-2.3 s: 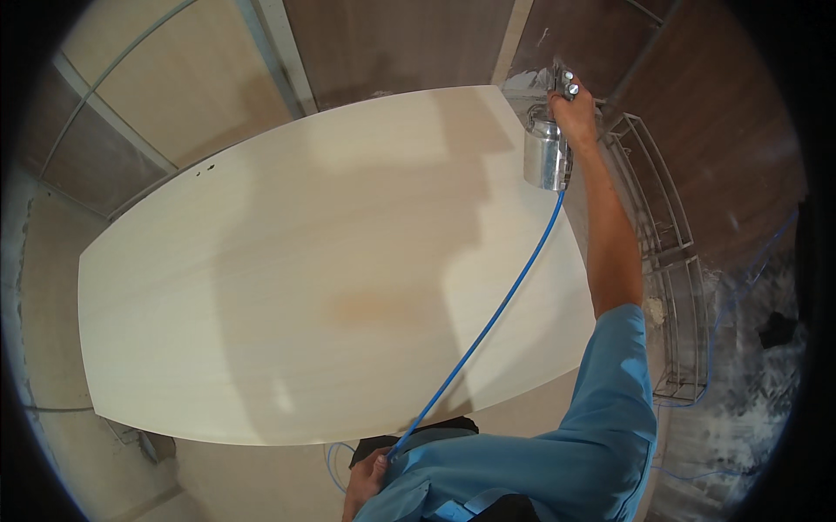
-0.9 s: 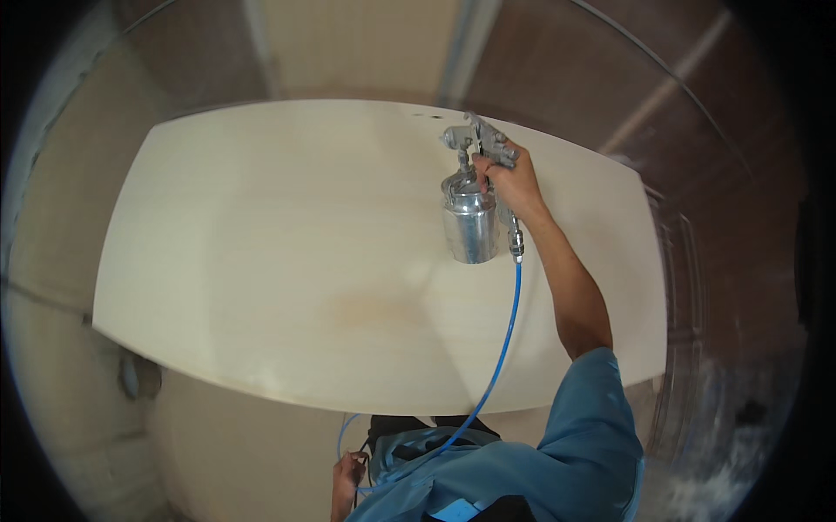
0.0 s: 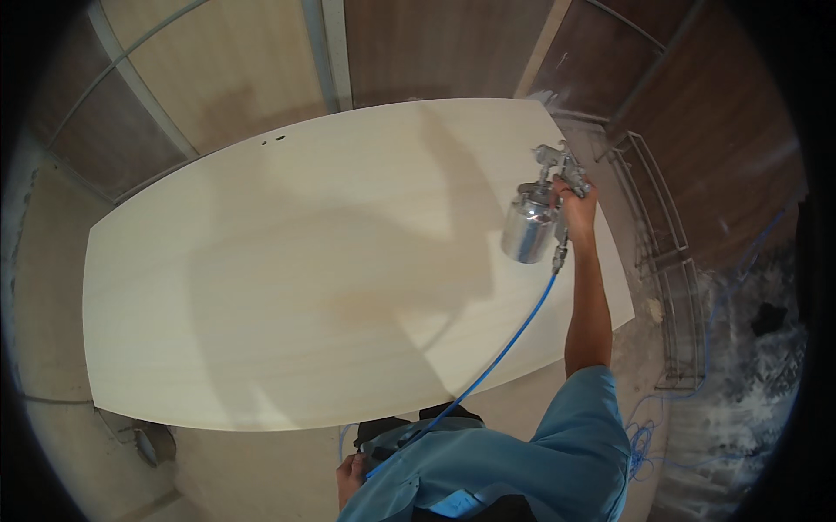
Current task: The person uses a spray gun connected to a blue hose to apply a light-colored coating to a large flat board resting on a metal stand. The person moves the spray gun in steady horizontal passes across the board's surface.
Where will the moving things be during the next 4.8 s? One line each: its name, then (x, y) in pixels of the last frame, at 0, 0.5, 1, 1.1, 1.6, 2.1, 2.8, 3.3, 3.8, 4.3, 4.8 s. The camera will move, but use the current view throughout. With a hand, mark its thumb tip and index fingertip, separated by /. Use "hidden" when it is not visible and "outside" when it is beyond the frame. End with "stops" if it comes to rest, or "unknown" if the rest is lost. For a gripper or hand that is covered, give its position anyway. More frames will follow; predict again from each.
silver spray gun with cup: (538, 200) (504, 210) (501, 208) (497, 203) (501, 205) (515, 197) (534, 211) (556, 200) (544, 212) (429, 180) (574, 238)
blue air hose: (489, 369) (455, 386) (382, 353) (381, 344) (392, 346) (437, 374) (429, 362) (414, 340) (419, 348) (380, 371) (435, 347)
left hand: (360, 455)/(367, 460) (331, 400)/(333, 406) (254, 370)/(257, 374) (245, 378)/(249, 381) (261, 407)/(256, 398) (318, 402)/(318, 409) (311, 377)/(325, 382) (298, 412)/(291, 386) (295, 374)/(294, 361) (275, 360)/(276, 355) (310, 355)/(311, 345)
right hand: (555, 178)/(555, 177) (520, 195)/(521, 193) (513, 192)/(533, 173) (512, 188)/(531, 169) (523, 190)/(527, 185) (534, 181)/(535, 181) (554, 193)/(554, 192) (573, 184)/(576, 178) (561, 199)/(563, 199) (439, 161)/(444, 146) (592, 227)/(595, 221)

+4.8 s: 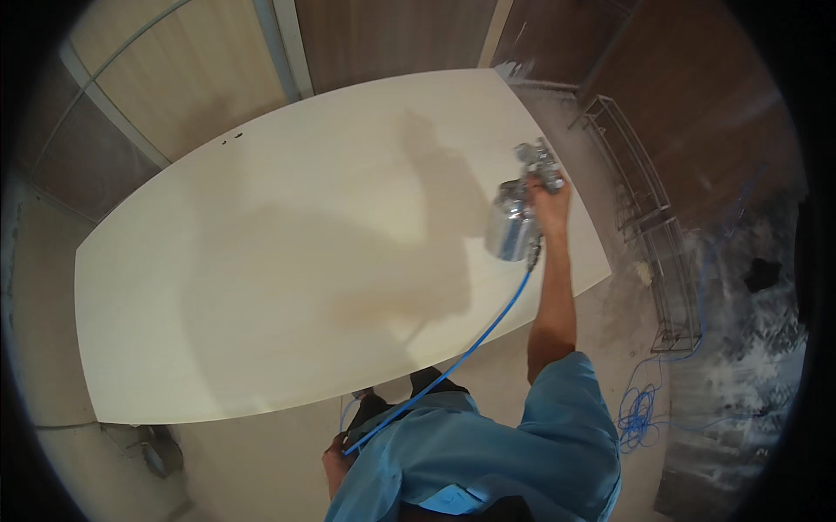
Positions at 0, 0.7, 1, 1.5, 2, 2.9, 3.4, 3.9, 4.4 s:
silver spray gun with cup: (520, 198) (506, 203) (476, 225) (431, 259) (449, 264) (369, 277) (322, 273) (535, 289) (422, 258)
blue air hose: (455, 367) (457, 365) (438, 380) (453, 407) (420, 414) (413, 417) (391, 407) (469, 405) (449, 400)
left hand: (353, 446)/(347, 437) (352, 421)/(353, 417) (334, 402)/(341, 409) (363, 433)/(372, 438) (332, 482)/(331, 483) (353, 484)/(364, 483) (347, 466)/(355, 466) (388, 461)/(391, 461) (371, 477)/(374, 475)
right hand: (530, 180)/(530, 173) (536, 185)/(537, 185) (493, 204)/(494, 205) (443, 240)/(443, 228) (460, 245)/(470, 208) (360, 264)/(355, 228) (322, 261)/(312, 227) (546, 277)/(556, 255) (431, 233)/(433, 233)

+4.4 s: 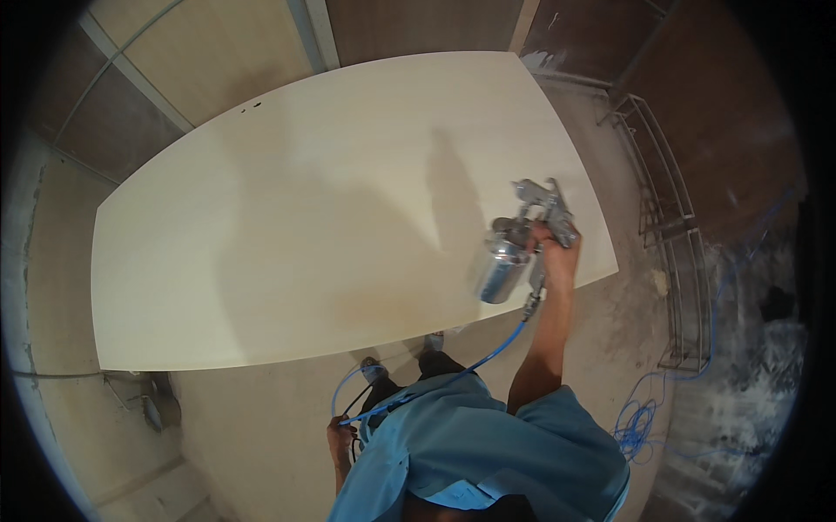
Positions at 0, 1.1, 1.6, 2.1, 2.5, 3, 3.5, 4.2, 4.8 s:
silver spray gun with cup: (516, 236) (554, 251) (560, 262) (503, 249) (448, 243) (594, 215) (452, 335) (556, 250) (538, 248)
blue air hose: (451, 378) (455, 388) (443, 392) (432, 396) (423, 384) (492, 386) (392, 387) (451, 411) (430, 399)
left hand: (346, 420)/(349, 419) (354, 409)/(352, 414) (331, 406)/(326, 409) (336, 413)/(333, 415) (358, 430)/(361, 435) (397, 415)/(393, 420) (330, 375)/(323, 375) (353, 421)/(345, 426) (351, 388)/(342, 394)
right hand: (533, 219)/(535, 220) (567, 237)/(570, 217) (574, 244)/(596, 224) (520, 236)/(522, 232) (460, 222)/(460, 215) (601, 204)/(599, 181) (465, 330)/(481, 322) (568, 240)/(578, 214) (545, 240)/(558, 212)

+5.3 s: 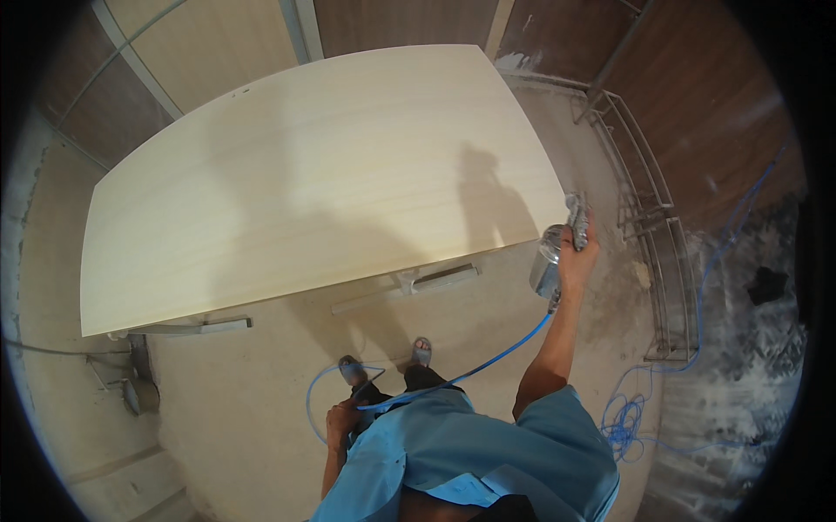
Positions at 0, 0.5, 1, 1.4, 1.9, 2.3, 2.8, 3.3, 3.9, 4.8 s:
silver spray gun with cup: (555, 243) (456, 232) (279, 260) (412, 206) (554, 209) (437, 244) (193, 367) (472, 233) (517, 241) (337, 223)
blue air hose: (464, 376) (425, 388) (381, 429) (406, 389) (474, 357) (424, 407) (380, 451) (420, 391) (453, 389) (370, 398)
left hand: (364, 406)/(359, 405) (342, 429)/(337, 435) (320, 469)/(328, 476) (345, 452)/(345, 459) (383, 423)/(375, 421) (336, 460)/(336, 463) (344, 501)/(352, 505) (334, 432)/(328, 435) (365, 431)/(357, 432) (318, 450)/(319, 455)
right hand: (566, 230)/(584, 207) (468, 221)/(471, 200) (285, 237)/(281, 189) (423, 187)/(429, 150) (570, 195)/(584, 176) (456, 227)/(458, 226) (199, 344)/(188, 318) (483, 218)/(495, 187) (534, 236)/(545, 216) (349, 207)/(353, 169)

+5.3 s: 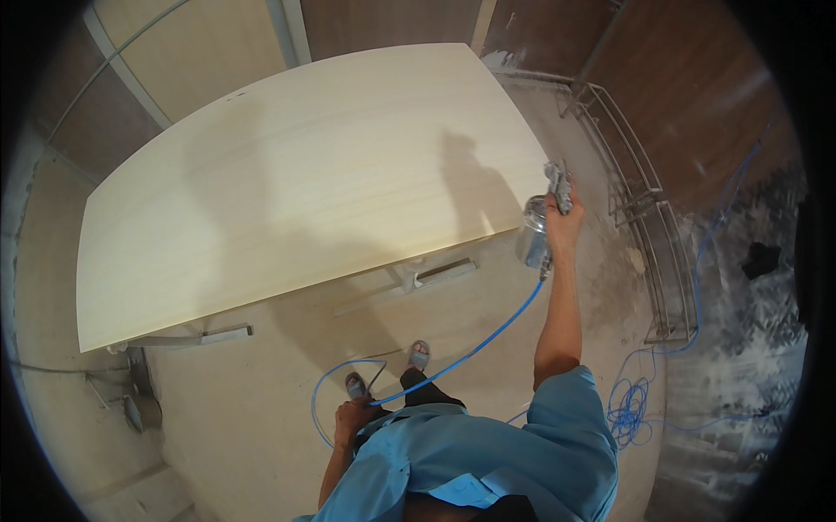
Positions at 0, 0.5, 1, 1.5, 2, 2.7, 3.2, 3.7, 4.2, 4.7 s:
silver spray gun with cup: (539, 213) (463, 241) (178, 303) (410, 218) (550, 228) (268, 309) (350, 268) (600, 264) (495, 307) (168, 324)
blue air hose: (468, 355) (426, 424) (350, 450) (394, 409) (458, 395) (388, 454) (398, 441) (503, 416) (482, 446) (379, 472)
left hand: (378, 407)/(371, 401) (308, 438)/(305, 437) (284, 478)/(291, 481) (299, 431)/(297, 434) (349, 415)/(345, 415) (307, 479)/(311, 482) (286, 427)/(289, 432) (379, 405)/(372, 404) (333, 433)/(327, 433) (267, 483)/(266, 485)
right hand: (552, 195)/(568, 173) (489, 230)/(493, 217) (188, 276)/(186, 265) (427, 205)/(445, 164) (563, 219)/(581, 190) (272, 281)/(272, 264) (350, 255)/(363, 207) (611, 250)/(624, 227) (508, 303)/(520, 257) (165, 303)/(164, 250)

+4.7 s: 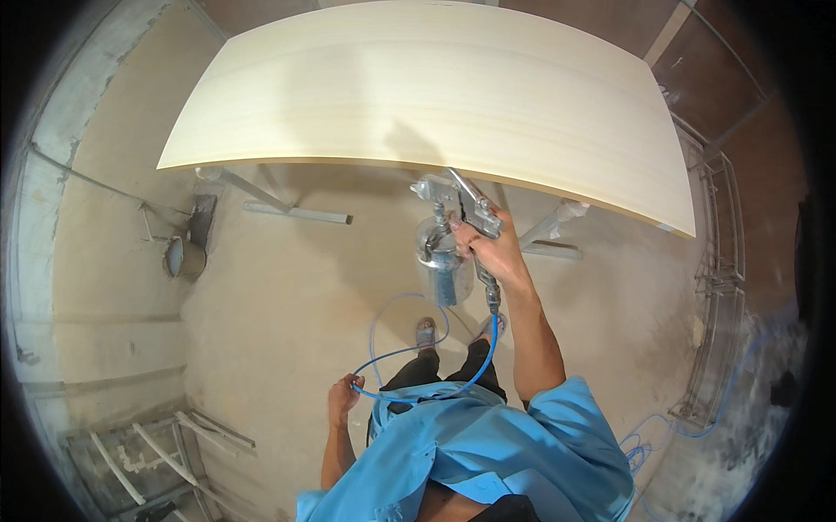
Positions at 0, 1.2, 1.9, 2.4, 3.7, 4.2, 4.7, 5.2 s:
silver spray gun with cup: (445, 236) (664, 311) (565, 297) (519, 298) (682, 265) (712, 256) (695, 147) (687, 120)
blue air hose: (457, 393) (557, 389) (506, 407) (479, 398) (617, 369) (665, 357) (684, 260) (680, 222)
left hand: (363, 377)/(357, 379) (487, 349)/(481, 346) (421, 348)/(415, 347) (396, 358)/(389, 359) (552, 313)/(541, 315) (604, 316)/(594, 308) (643, 295)/(630, 297) (661, 287)/(652, 290)
right hand: (456, 225)/(456, 191) (675, 307)/(689, 296) (574, 296)/(589, 273) (527, 294)/(539, 263) (689, 277)/(690, 250) (716, 260)/(717, 238) (696, 141)/(695, 123) (689, 110)/(688, 93)

